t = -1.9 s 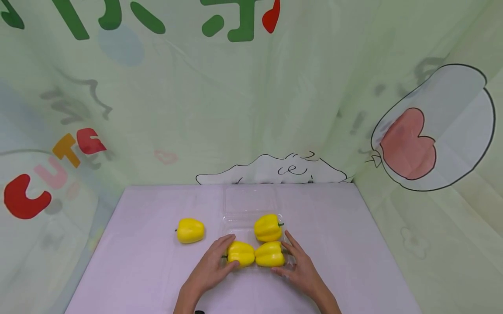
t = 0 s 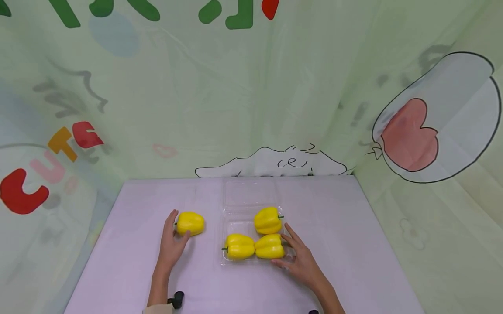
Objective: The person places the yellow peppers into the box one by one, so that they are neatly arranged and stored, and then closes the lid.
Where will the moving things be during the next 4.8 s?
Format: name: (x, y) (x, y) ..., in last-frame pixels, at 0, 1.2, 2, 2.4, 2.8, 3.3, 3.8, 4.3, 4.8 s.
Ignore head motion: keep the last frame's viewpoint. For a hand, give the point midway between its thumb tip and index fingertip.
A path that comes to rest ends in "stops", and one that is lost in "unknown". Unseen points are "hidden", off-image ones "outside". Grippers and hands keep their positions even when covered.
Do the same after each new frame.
yellow bell pepper: (190, 223) (191, 224) (200, 220) (213, 218) (224, 219) (235, 219) (237, 220) stops
left hand: (196, 221) (199, 223) (207, 220) (220, 217) (230, 218) (243, 218) (246, 219) stops

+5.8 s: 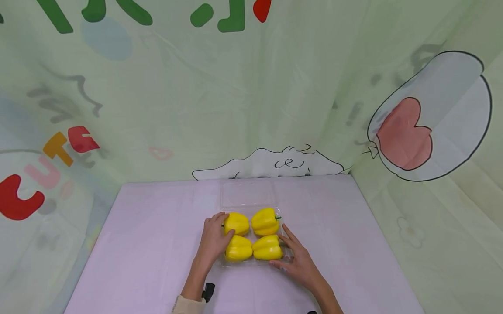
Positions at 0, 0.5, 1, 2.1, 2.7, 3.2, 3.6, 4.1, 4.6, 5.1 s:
left hand: (243, 222) (243, 222) (243, 222) (231, 203) (232, 202) (232, 201) (231, 201) (231, 204) (228, 216) (228, 241)

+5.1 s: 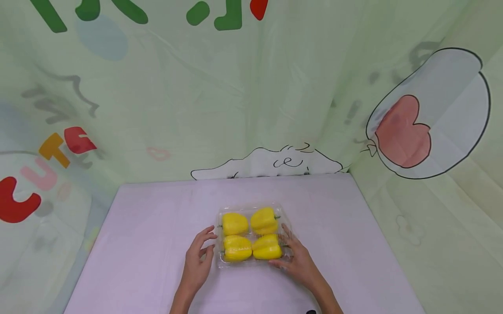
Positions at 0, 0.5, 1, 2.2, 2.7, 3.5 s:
left hand: (227, 240) (231, 254) (231, 257) (232, 263) stops
right hand: (283, 246) (284, 247) (284, 246) (300, 248) (297, 260) (297, 260)

